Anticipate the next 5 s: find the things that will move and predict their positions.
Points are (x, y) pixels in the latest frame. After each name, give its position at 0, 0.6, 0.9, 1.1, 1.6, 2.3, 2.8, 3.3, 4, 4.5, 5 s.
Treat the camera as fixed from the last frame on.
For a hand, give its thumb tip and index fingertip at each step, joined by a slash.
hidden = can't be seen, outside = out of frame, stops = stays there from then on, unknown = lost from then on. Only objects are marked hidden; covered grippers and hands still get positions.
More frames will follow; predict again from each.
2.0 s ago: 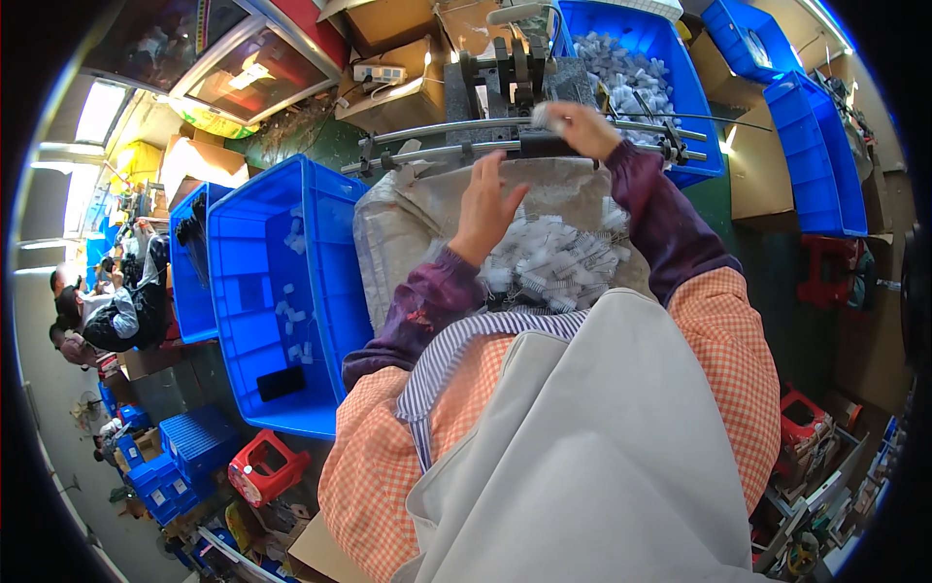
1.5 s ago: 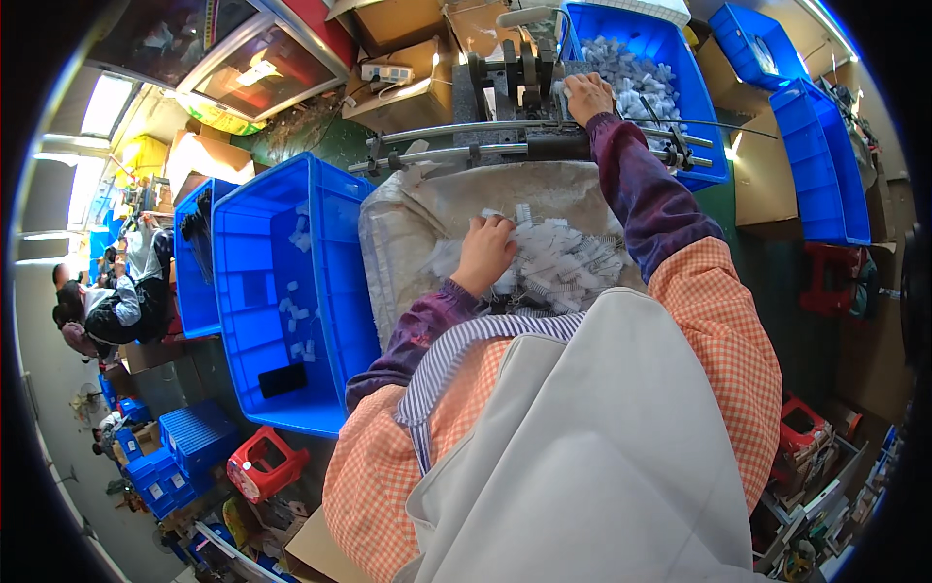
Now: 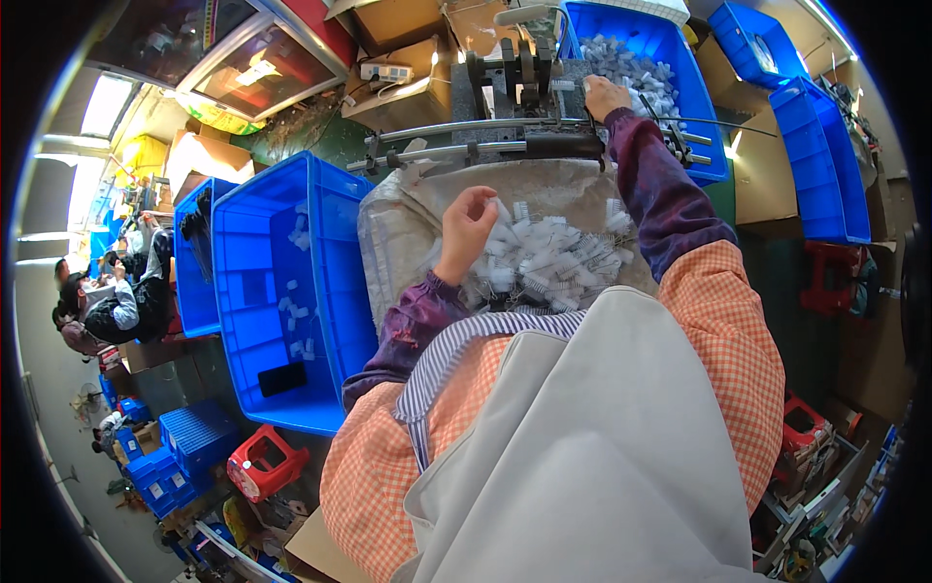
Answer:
small white wire-stem brush: (497, 207) (540, 135) (561, 88) (558, 87) (555, 85) (523, 85) (595, 76) hidden hidden hidden hidden
small white wire-stem brush: hidden hidden hidden hidden hidden hidden (512, 191) (556, 107) (557, 86) (540, 86) (555, 86)
left hand: (492, 205)/(492, 197) (523, 179)/(514, 167) (502, 239)/(498, 220) (500, 238)/(494, 219) (490, 234)/(488, 215) (479, 215)/(479, 198) (500, 194)/(497, 183) (516, 187)/(502, 166) (489, 232)/(489, 215) (479, 210)/(481, 192) (486, 204)/(485, 187)
right hand: (585, 90)/(586, 85) (549, 134)/(539, 128) (570, 91)/(565, 86) (566, 91)/(563, 86) (565, 87)/(563, 82) (539, 94)/(545, 89) (603, 72)/(608, 71) (561, 117)/(553, 108) (564, 88)/(564, 82) (555, 95)/(562, 90) (572, 92)/(575, 88)

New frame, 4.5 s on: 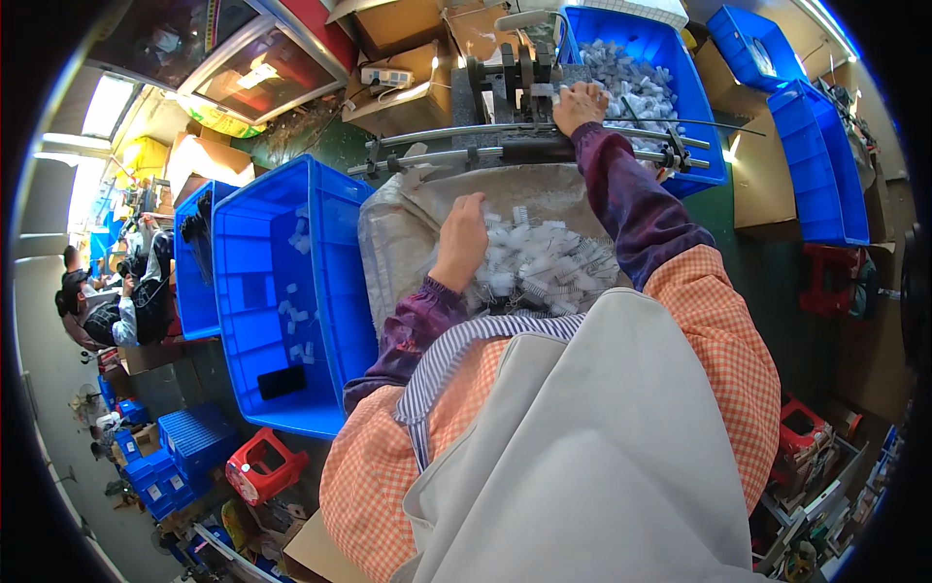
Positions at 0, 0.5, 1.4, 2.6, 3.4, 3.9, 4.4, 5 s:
small white wire-stem brush: (485, 207) (489, 205) (570, 90) (536, 96) (637, 59) hidden hidden hidden
small white wire-stem brush: hidden hidden hidden (493, 220) (512, 199) (564, 95) (558, 91) (555, 91)
left hand: (479, 213)/(482, 196) (487, 208)/(486, 191) (501, 237)/(493, 217) (486, 221)/(488, 214) (504, 204)/(505, 198) (501, 225)/(493, 208) (498, 246)/(495, 229) (504, 243)/(504, 230)
right hand: (557, 100)/(564, 94) (573, 97)/(576, 93) (575, 94)/(571, 90) (543, 98)/(549, 94) (617, 75)/(619, 61) (570, 100)/(565, 97) (566, 93)/(561, 89) (564, 93)/(561, 87)

